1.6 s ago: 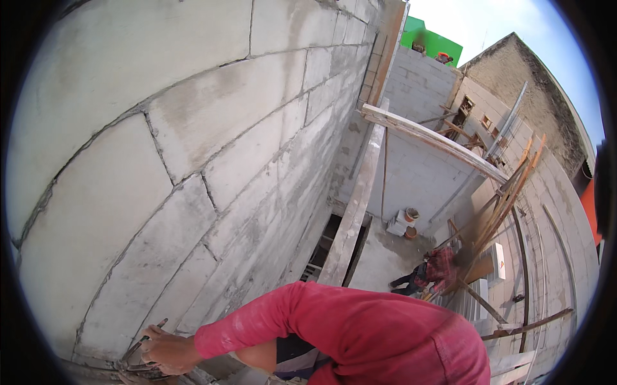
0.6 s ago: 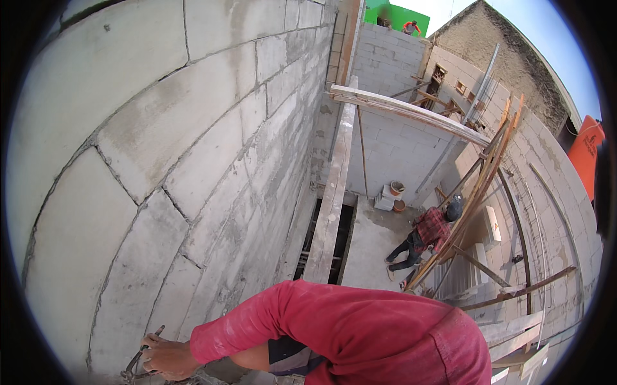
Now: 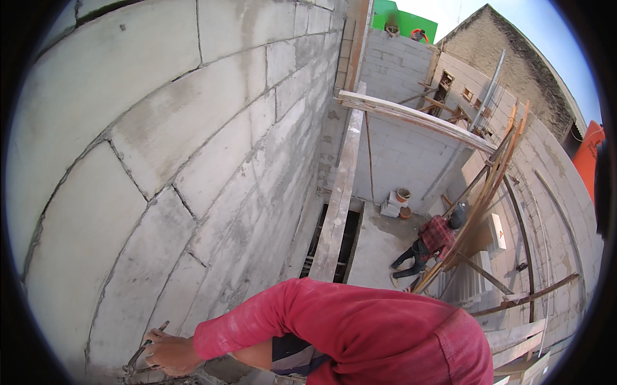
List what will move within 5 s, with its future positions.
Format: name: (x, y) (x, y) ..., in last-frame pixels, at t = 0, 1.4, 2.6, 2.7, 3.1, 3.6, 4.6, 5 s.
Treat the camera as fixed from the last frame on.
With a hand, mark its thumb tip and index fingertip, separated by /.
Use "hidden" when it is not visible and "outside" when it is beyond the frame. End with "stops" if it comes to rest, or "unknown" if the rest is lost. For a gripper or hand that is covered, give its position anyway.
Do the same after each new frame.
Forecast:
left hand: (134, 355)/(132, 354) (133, 356)/(130, 355) (132, 362)/(128, 362) (132, 362)/(128, 362) (131, 366)/(126, 366) outside stops

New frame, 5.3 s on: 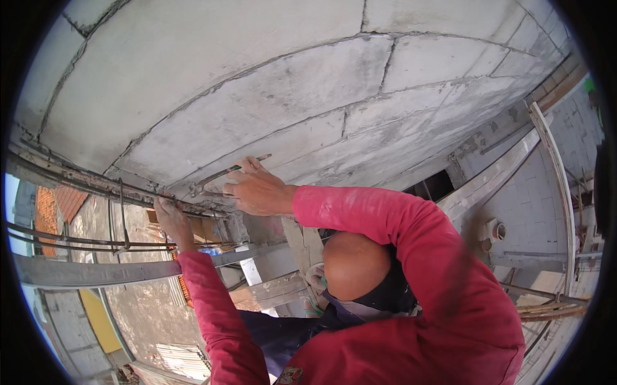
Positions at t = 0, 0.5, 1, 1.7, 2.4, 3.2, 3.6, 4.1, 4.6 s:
metal pincer pliers: (214, 184) (205, 196) (203, 196) (204, 199) (201, 193) (207, 201) (210, 203) (207, 203) (196, 201)
right hand: (239, 202)/(230, 190) (229, 210)/(222, 201) (228, 206)/(214, 199) (227, 200)/(211, 194) (226, 194)/(217, 180) (223, 204)/(224, 192) (226, 204)/(222, 200) (225, 210)/(213, 203) (212, 205)/(216, 207)

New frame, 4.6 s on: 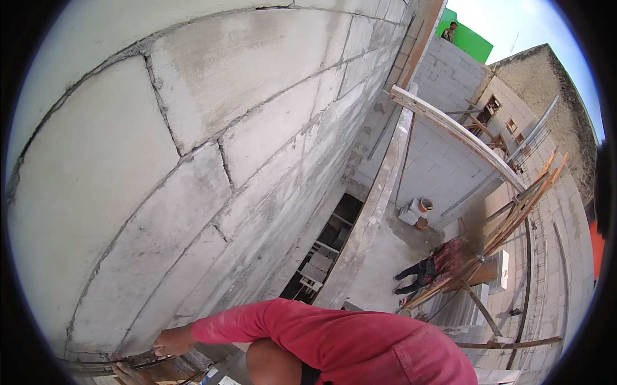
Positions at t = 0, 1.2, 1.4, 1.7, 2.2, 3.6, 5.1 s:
metal pincer pliers: (145, 354) (145, 351) (147, 348) (150, 352) (147, 348) (150, 352) (246, 331)
left hand: (119, 364)/(113, 360) (116, 362)/(116, 357) (121, 363)/(122, 359) (121, 361)/(121, 357) (121, 362)/(121, 357) (121, 362)/(121, 357) (230, 367)/(239, 365)
right hand: (160, 353)/(164, 352) (165, 351)/(152, 337) (163, 346)/(158, 333) (168, 352)/(178, 352) (169, 346)/(158, 332) (164, 341)/(179, 344) (264, 332)/(257, 325)

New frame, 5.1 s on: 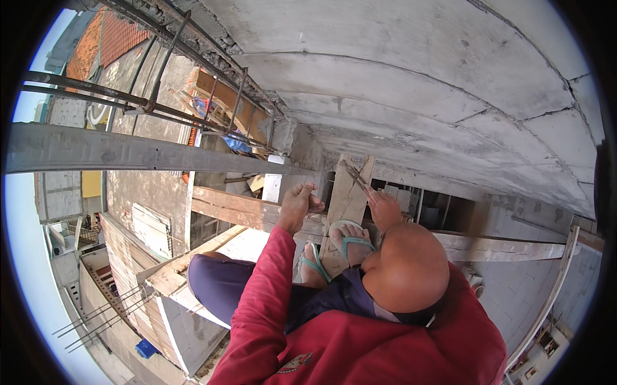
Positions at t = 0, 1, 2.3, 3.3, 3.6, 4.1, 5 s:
metal pincer pliers: (357, 177) (349, 190) stops
thin piece of tie wire: hidden (293, 149) (194, 7) (202, 11) (204, 7) (212, 20) (212, 26)
left hand: (311, 181)/(318, 188) (304, 169)/(314, 168) (118, 41)/(131, 37) (191, 29)/(179, 21) (193, 22)/(192, 20) (210, 36)/(214, 36) (211, 44)/(222, 37)
right hand: (366, 196)/(369, 185) (287, 115)/(277, 118) (229, 8)/outside (222, 4)/(213, 4) (218, 3)/(211, 0) (222, 16)/(218, 8) (214, 27)/(223, 20)

